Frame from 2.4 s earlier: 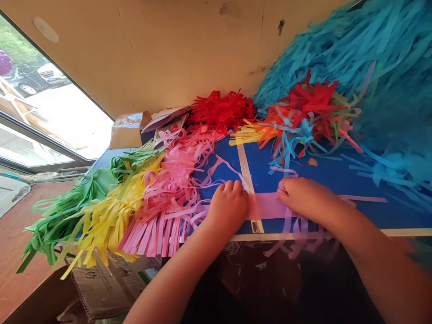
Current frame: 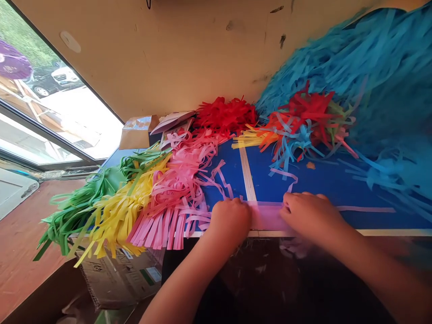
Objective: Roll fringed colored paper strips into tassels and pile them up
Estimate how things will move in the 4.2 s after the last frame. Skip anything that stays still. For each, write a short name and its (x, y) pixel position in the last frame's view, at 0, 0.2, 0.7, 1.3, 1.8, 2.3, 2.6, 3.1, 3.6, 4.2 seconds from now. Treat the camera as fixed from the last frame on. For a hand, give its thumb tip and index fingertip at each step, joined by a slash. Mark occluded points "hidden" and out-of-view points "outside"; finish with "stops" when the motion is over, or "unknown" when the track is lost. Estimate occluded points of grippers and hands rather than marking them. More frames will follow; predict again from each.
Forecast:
pink fringed tissue paper strip: (266, 216) (268, 216) (270, 212) (270, 213) (271, 212) (272, 214) (269, 213) (272, 213) (271, 206) (270, 213)
left hand: (241, 213)/(241, 216) (241, 214)/(241, 216) (248, 204)/(248, 203) (267, 231)/(260, 197) (254, 208)/(249, 200) (249, 204)/(244, 205) (246, 202)/(242, 204) (255, 203)/(260, 193) (302, 274)/(284, 219) (283, 260)/(263, 216)
right hand: (288, 207)/(288, 214) (291, 205)/(288, 207) (288, 200)/(289, 203) (286, 200)/(287, 203) (286, 198)/(286, 201) (288, 198)/(291, 204) (289, 197)/(291, 203) (292, 193)/(285, 186) (292, 193)/(285, 189) (293, 193)/(285, 191)

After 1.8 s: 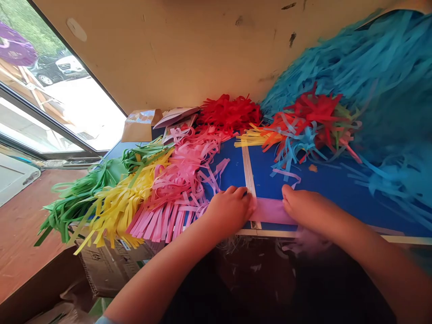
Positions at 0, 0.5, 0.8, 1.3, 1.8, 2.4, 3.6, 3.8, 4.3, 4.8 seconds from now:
pink fringed tissue paper strip: (270, 212) (271, 214) (268, 213) (272, 213) (271, 206) (269, 213) (276, 211) (279, 207) (282, 211) (285, 206)
left hand: (254, 207)/(249, 199) (249, 203)/(244, 203) (246, 201)/(242, 203) (255, 202)/(261, 193) (298, 274)/(283, 219) (280, 260)/(263, 215) (262, 238)/(265, 208) (263, 246)/(267, 208) (268, 253)/(265, 208) (262, 241)/(266, 208)
right hand: (287, 199)/(286, 202) (289, 199)/(291, 205) (289, 198)/(291, 204) (293, 195)/(286, 187) (293, 194)/(286, 190) (294, 195)/(285, 192) (243, 250)/(245, 207) (244, 241)/(252, 202) (304, 235)/(319, 207) (240, 244)/(251, 201)

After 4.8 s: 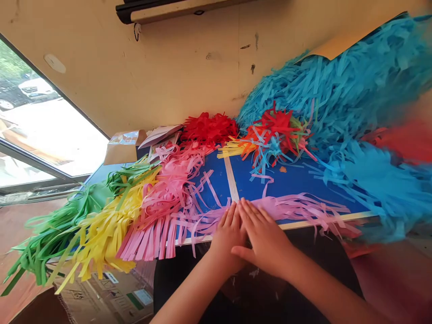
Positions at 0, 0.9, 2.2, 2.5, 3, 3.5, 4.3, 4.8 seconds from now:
pink fringed tissue paper strip: (263, 205) (261, 221) (254, 217) (254, 216) (252, 213) (252, 212) (254, 212) (259, 212)
left hand: (249, 241)/(248, 210) (254, 239)/(253, 219) (235, 219)/(234, 221) (231, 218)/(232, 216) (230, 211)/(231, 212) (231, 210)/(231, 211) (233, 207)/(239, 197) (281, 250)/(255, 209)
right hand: (228, 246)/(235, 206) (280, 234)/(270, 232) (270, 208)/(274, 217) (270, 207)/(273, 215) (272, 208)/(271, 214) (272, 206)/(271, 212) (269, 199)/(260, 193) (266, 201)/(256, 189)

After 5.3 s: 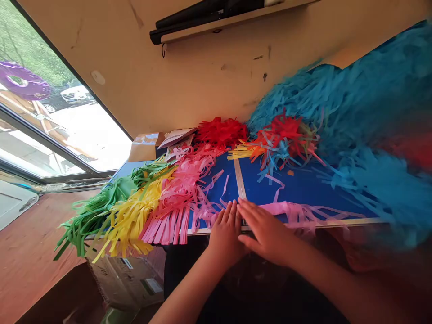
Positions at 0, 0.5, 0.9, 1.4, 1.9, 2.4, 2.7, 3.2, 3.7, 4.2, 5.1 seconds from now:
pink fringed tissue paper strip: (265, 209) (264, 211) (255, 213) (267, 211) (264, 213) (259, 213) (259, 211) (265, 209) (265, 211) (265, 209) (263, 205)
left hand: (253, 241)/(241, 208) (254, 244)/(240, 207) (257, 241)/(238, 205) (259, 218)/(258, 216) (243, 216)/(241, 217) (242, 211)/(237, 214) (241, 209)/(237, 212) (253, 211)/(246, 203) (255, 211)/(251, 212) (249, 207)/(243, 209) (239, 206)/(244, 199)
right hand: (243, 230)/(238, 205) (286, 229)/(295, 203) (275, 221)/(268, 218) (274, 212)/(275, 218) (283, 211)/(284, 214) (279, 208)/(282, 218) (280, 206)/(283, 218) (278, 205)/(283, 213) (279, 206)/(281, 210) (278, 202)/(283, 209) (244, 233)/(243, 204)

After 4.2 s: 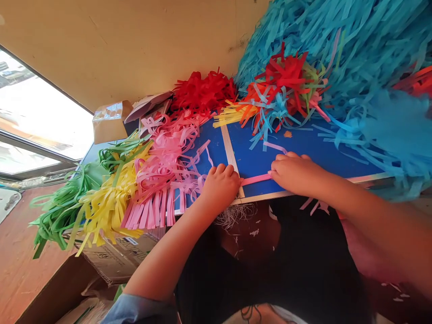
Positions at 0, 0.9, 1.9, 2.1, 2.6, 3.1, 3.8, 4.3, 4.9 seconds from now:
pink fringed tissue paper strip: (257, 179) (255, 175) (264, 175) (260, 175) (255, 191) (257, 198) (253, 198) (252, 199) (249, 199)
left hand: (239, 179)/(233, 182) (228, 179)/(233, 171) (273, 214)/(263, 182) (257, 209)/(247, 181) (249, 201)/(245, 198) (246, 204)/(247, 203) (232, 202)/(233, 203) (229, 204)/(230, 205) (221, 205)/(225, 205)
right hand: (271, 170)/(276, 177) (234, 208)/(231, 178) (267, 198)/(275, 170) (267, 198)/(275, 171) (268, 185)/(266, 188) (267, 196)/(268, 201) (275, 188)/(277, 197) (274, 187)/(278, 194) (278, 189)/(277, 195)

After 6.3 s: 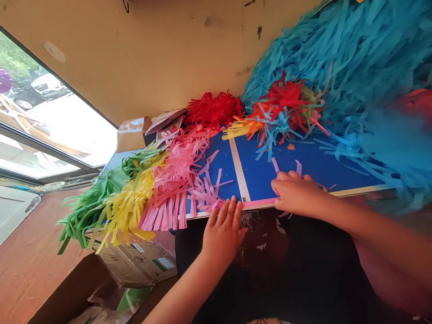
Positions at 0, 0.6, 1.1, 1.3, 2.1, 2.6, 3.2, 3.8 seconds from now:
pink fringed tissue paper strip: (258, 203) (244, 205) (254, 206) (259, 207) (297, 282) (299, 275) (284, 256) (302, 243)
left hand: (246, 224)/(242, 202) (245, 223)/(242, 203) (244, 216)/(242, 207) (249, 207)/(247, 207) (293, 280)/(302, 274) (291, 272)/(307, 264) (281, 257)/(286, 257) (301, 247)/(301, 239)
right hand: (283, 198)/(281, 198) (244, 227)/(243, 204) (271, 208)/(265, 201) (274, 209)/(267, 206) (296, 288)/(288, 286) (299, 279)/(292, 279) (291, 262)/(285, 264) (300, 243)/(301, 255)

